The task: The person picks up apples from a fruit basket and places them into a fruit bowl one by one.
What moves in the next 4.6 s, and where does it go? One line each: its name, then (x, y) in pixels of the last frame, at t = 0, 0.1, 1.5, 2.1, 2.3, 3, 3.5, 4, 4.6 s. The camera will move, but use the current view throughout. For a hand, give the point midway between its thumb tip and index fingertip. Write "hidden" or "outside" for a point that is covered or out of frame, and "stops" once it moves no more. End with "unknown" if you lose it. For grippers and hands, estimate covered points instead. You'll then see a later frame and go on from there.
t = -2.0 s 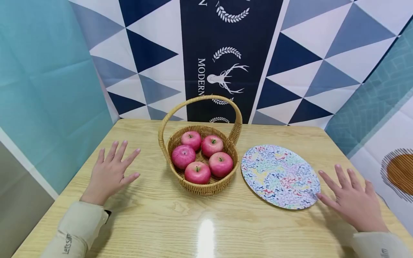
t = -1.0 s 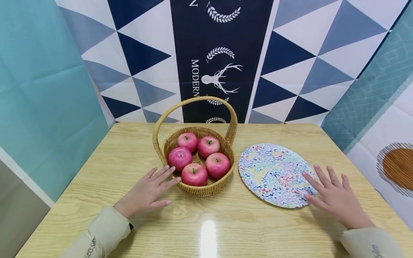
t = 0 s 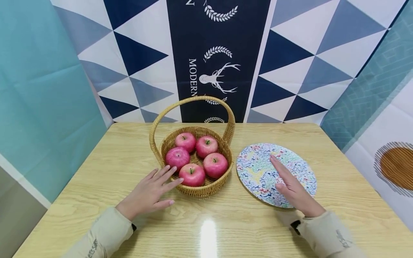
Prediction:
right hand: (277, 168) (271, 167) (221, 158) (213, 166) (212, 166) (213, 164) (214, 166) stops

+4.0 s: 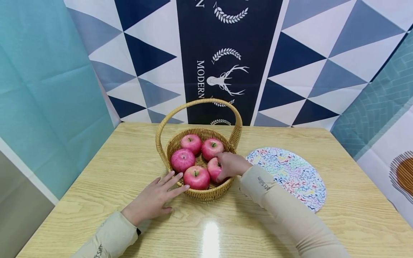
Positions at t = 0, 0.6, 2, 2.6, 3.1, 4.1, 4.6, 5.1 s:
red apple: (218, 168) (219, 170) (216, 166) (218, 163) (219, 155) (234, 160) (255, 160) (276, 162)
right hand: (223, 171) (222, 172) (222, 165) (225, 161) (225, 154) (241, 160) (262, 160) (283, 163)

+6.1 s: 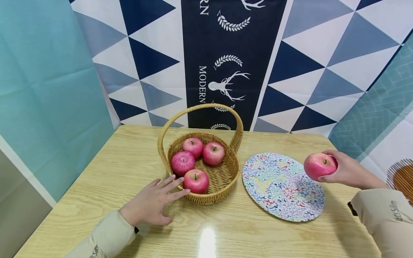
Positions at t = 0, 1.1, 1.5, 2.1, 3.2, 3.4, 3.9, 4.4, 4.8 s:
red apple: (320, 166) (309, 183) stops
right hand: (326, 168) (313, 184) (314, 184) (312, 181) (297, 163) (289, 163) (264, 160) (244, 163) (237, 165)

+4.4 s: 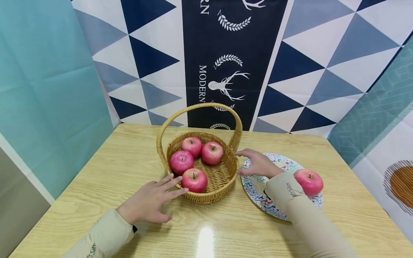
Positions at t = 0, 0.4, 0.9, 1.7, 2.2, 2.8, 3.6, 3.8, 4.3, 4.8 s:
right hand: (242, 163) (235, 164) (225, 166) (208, 172) (202, 177) (198, 180) (195, 185) (196, 186) (197, 185) (199, 178)

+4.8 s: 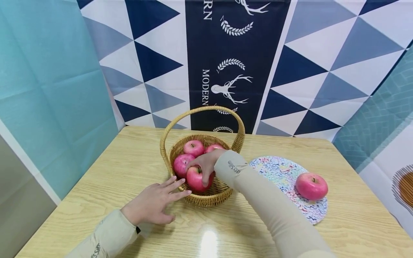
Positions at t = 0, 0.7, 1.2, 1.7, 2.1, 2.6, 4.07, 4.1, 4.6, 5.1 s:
red apple: (200, 178) (207, 169) (214, 170) (228, 169) (241, 166) (260, 166) (284, 154) (284, 154) (283, 156) (280, 160)
right hand: (202, 180) (208, 172) (217, 173) (231, 171) (243, 169) (262, 169) (285, 151) (285, 151) (284, 151) (282, 155)

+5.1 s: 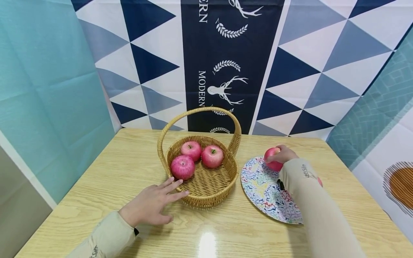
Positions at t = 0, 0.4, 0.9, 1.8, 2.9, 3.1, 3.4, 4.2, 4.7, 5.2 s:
right hand: (278, 154) (278, 156) (276, 158) (274, 148) (247, 156) (243, 157) (232, 157) (204, 152) (187, 153) (186, 153)

